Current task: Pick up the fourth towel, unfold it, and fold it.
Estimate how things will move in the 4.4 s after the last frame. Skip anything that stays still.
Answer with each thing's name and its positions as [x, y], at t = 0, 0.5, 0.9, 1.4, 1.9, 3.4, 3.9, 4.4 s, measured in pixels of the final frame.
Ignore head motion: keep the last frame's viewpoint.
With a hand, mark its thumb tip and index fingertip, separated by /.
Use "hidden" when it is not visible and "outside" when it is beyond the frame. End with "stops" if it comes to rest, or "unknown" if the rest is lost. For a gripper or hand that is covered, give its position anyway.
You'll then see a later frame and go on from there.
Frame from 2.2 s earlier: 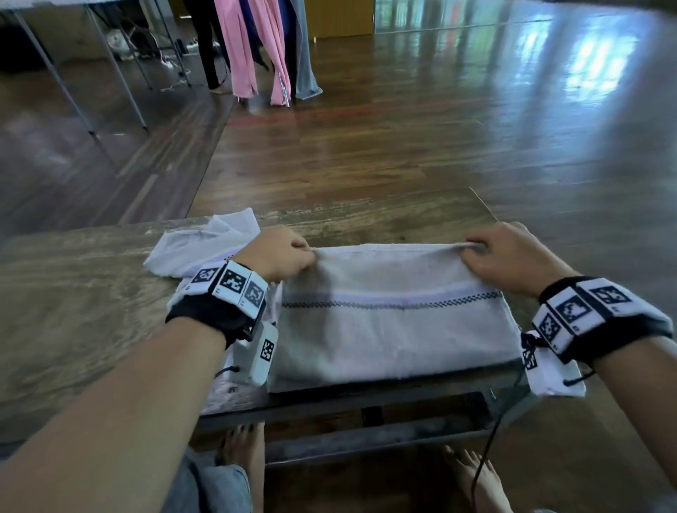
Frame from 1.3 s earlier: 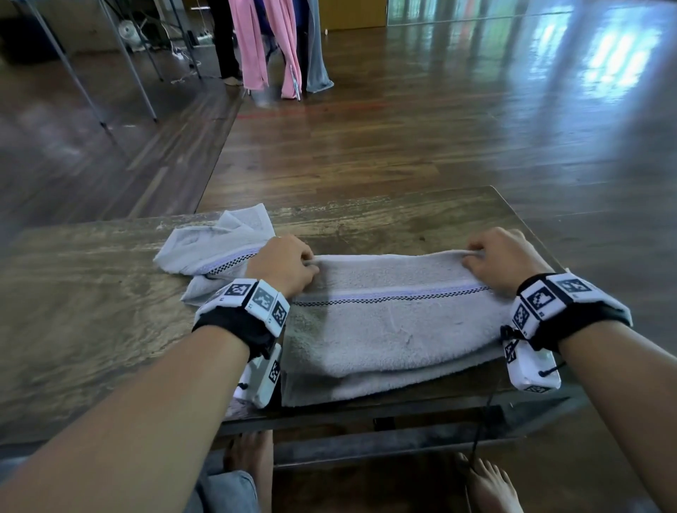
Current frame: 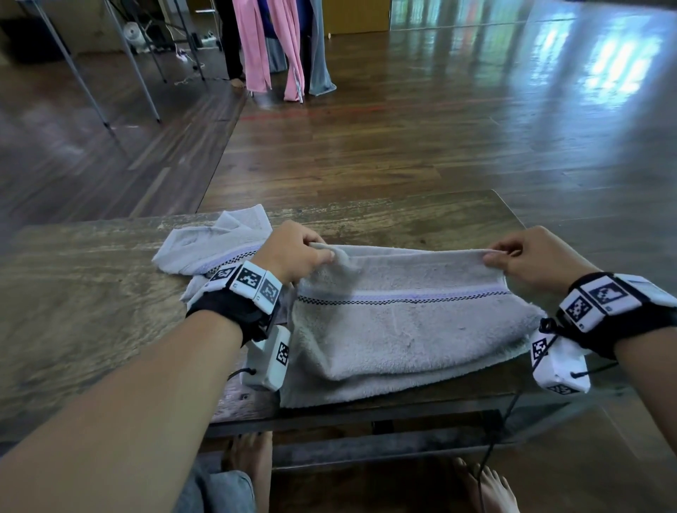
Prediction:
light grey towel with checkered stripe: [405, 323] [405, 326] [402, 319] [414, 315] [418, 320] [421, 319] [408, 312] [413, 317]
left hand: [331, 255]/[329, 261] [317, 264]/[317, 266] [310, 266]/[307, 261] [408, 251]/[404, 235] [419, 250]/[413, 243] [412, 269]/[408, 264] [371, 237]/[363, 244] [365, 271]/[360, 257]
right hand: [481, 255]/[482, 264] [465, 261]/[473, 278] [469, 249]/[467, 240] [434, 235]/[428, 220] [423, 259]/[426, 243] [424, 240]/[423, 228] [482, 218]/[475, 208] [498, 219]/[489, 217]

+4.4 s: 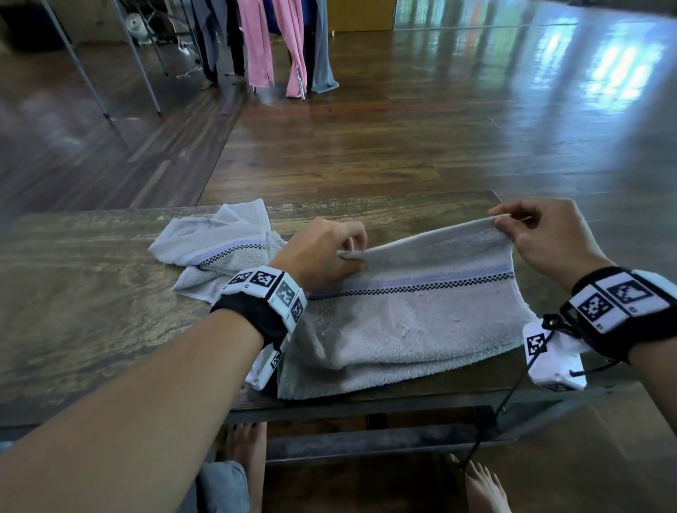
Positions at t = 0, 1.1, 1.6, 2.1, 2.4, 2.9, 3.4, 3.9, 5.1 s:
light grey towel with checkered stripe: [410, 312] [421, 309] [414, 312] [424, 115] [385, 242] [414, 330] [418, 326] [428, 198] [409, 261]
left hand: [364, 266]/[359, 252] [334, 258]/[327, 262] [329, 246]/[320, 253] [293, 96]/[284, 104] [295, 266]/[285, 259] [311, 280]/[301, 285] [332, 274]/[324, 278] [321, 189]/[317, 182] [346, 268]/[344, 257]
right hand: [496, 217]/[487, 215] [519, 234]/[517, 237] [504, 250]/[516, 263] [597, 86]/[592, 94] [498, 268]/[496, 267] [506, 285]/[513, 297] [505, 303]/[523, 306] [542, 194]/[544, 186] [475, 278]/[477, 269]

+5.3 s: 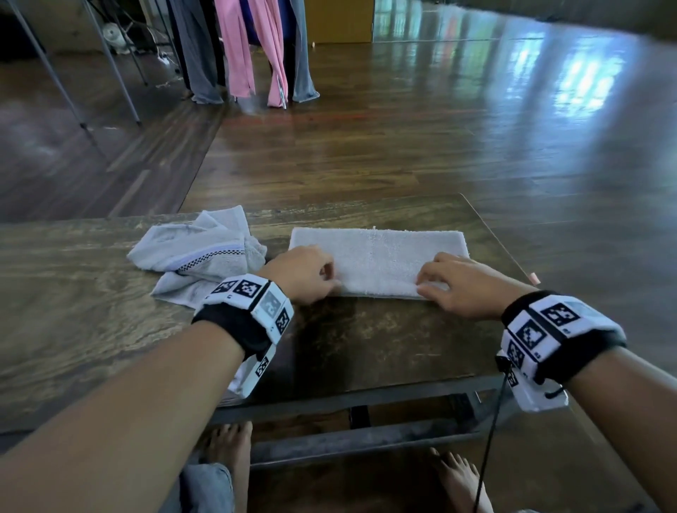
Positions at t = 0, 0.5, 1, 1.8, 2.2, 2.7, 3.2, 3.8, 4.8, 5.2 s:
light grey towel with checkered stripe: [379, 262] [380, 296] [379, 296] [374, 307] [367, 278] [369, 273] [377, 268] [370, 252] [378, 316] [371, 323]
left hand: [340, 284]/[327, 284] [381, 321]/[370, 272] [368, 329]/[352, 263] [339, 326]/[306, 282] [319, 324]/[327, 299] [326, 333]/[353, 302] [366, 284]/[360, 281] [322, 218]/[305, 241] [342, 267]/[335, 278] [343, 263]/[339, 270]
right hand: [416, 286]/[419, 290] [370, 331]/[373, 276] [387, 330]/[399, 267] [356, 328]/[380, 301] [402, 312]/[396, 291] [424, 336]/[393, 296] [419, 358]/[392, 290] [409, 256]/[410, 248] [409, 264]/[415, 275] [402, 283]/[404, 286]

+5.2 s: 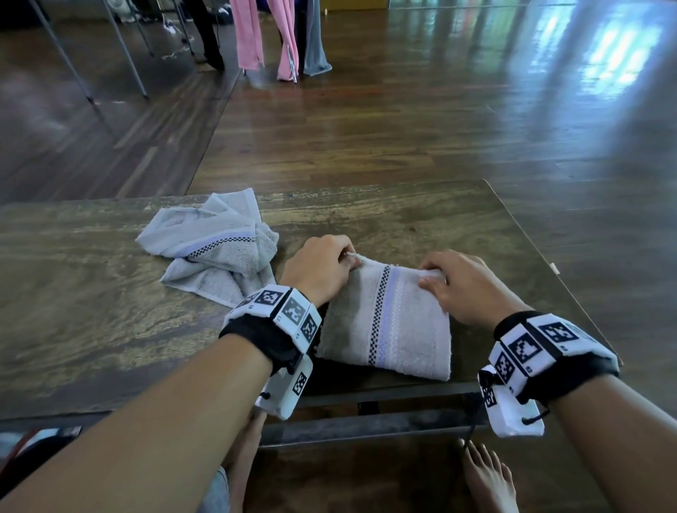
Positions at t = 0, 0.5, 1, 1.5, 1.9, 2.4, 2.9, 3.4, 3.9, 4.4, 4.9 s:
light grey towel with checkered stripe: [387, 317] [381, 284] [384, 282] [383, 281] [384, 281] [384, 280] [391, 284] [392, 294] [389, 294] [402, 284] [337, 247]
left hand: [359, 254]/[355, 261] [362, 268]/[342, 255] [422, 328]/[413, 292] [424, 324]/[413, 303] [442, 310]/[422, 310] [450, 313]/[452, 310] [403, 291]/[395, 258] [407, 305]/[387, 258] [382, 278]/[347, 245] [397, 264]/[386, 271] [312, 215]/[322, 218]
right hand: [421, 276]/[423, 280] [437, 279]/[460, 309] [432, 292]/[433, 292] [433, 307]/[433, 299] [437, 305]/[434, 292] [428, 281]/[439, 301] [436, 278]/[440, 259] [387, 287]/[402, 256] [394, 297]/[419, 259] [430, 261]/[462, 250] [362, 193]/[362, 248]

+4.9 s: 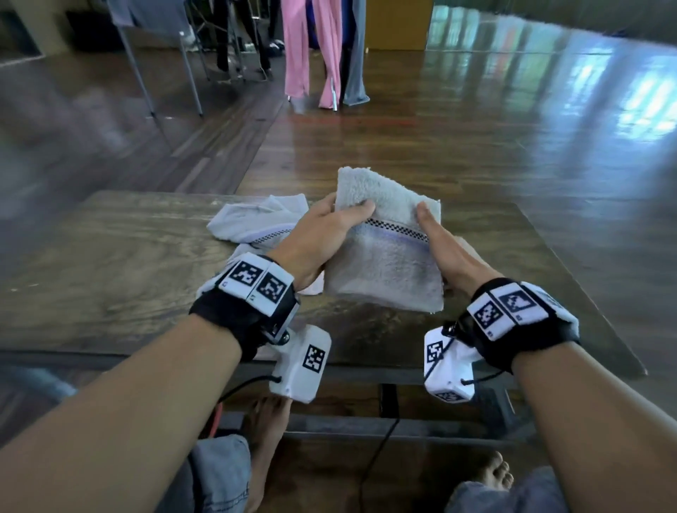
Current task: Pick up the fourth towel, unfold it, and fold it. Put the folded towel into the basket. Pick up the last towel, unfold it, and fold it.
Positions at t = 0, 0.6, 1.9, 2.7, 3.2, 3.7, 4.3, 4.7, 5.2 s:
light grey towel with checkered stripe: [384, 241] [101, 240] [131, 468] [140, 470] [140, 470] hidden hidden hidden hidden
light grey towel with checkered stripe: [259, 227] [259, 227] [259, 227] [259, 227] [259, 227] [272, 234] [372, 239] [384, 225] [408, 270]
left hand: [374, 206]/[379, 211] outside [100, 511]/[75, 507] [78, 483]/[77, 507] [89, 200]/[99, 227] [288, 260]/[280, 239] [376, 220]/[387, 210] [344, 206]/[348, 206] [398, 253]/[429, 252]
right hand: [416, 192]/[404, 245] [88, 206]/[89, 210] [145, 494]/[155, 468] [73, 469]/[89, 476] [16, 21]/[45, 66] [341, 261]/[344, 268] [382, 234]/[386, 214] [404, 227]/[423, 168] [420, 267]/[411, 231]

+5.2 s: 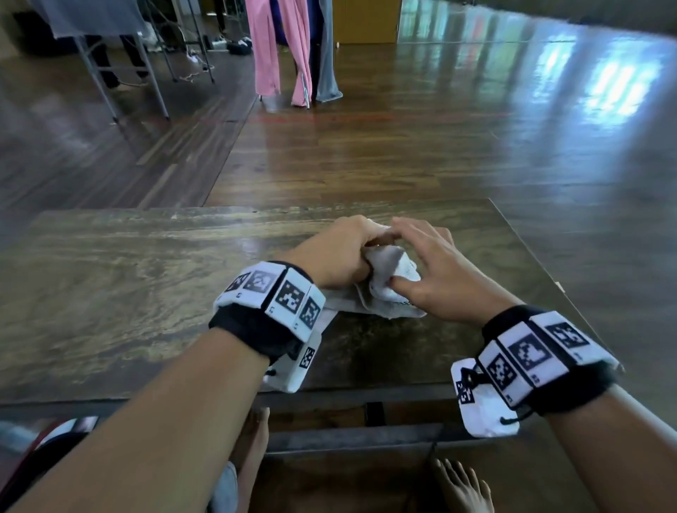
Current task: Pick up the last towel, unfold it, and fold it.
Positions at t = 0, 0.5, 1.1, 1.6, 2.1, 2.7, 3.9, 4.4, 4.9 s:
light grey towel with checkered stripe: [379, 283] [373, 265] [360, 266] [357, 282] [355, 313] [335, 177] [353, 241] [370, 284] [370, 315]
left hand: [367, 267]/[397, 266] [310, 219]/[316, 224] [275, 213]/[282, 222] [326, 263]/[306, 284] [335, 292]/[310, 301] [249, 154]/[263, 149] [283, 262]/[254, 275] [284, 277]/[271, 295] [292, 301]/[266, 314]
right hand: [390, 280]/[379, 242] [435, 234]/[446, 238] [421, 228]/[420, 239] [391, 246]/[406, 267] [352, 300]/[363, 309] [397, 153]/[389, 158] [442, 277]/[435, 273] [453, 280]/[458, 300] [442, 295]/[474, 302]

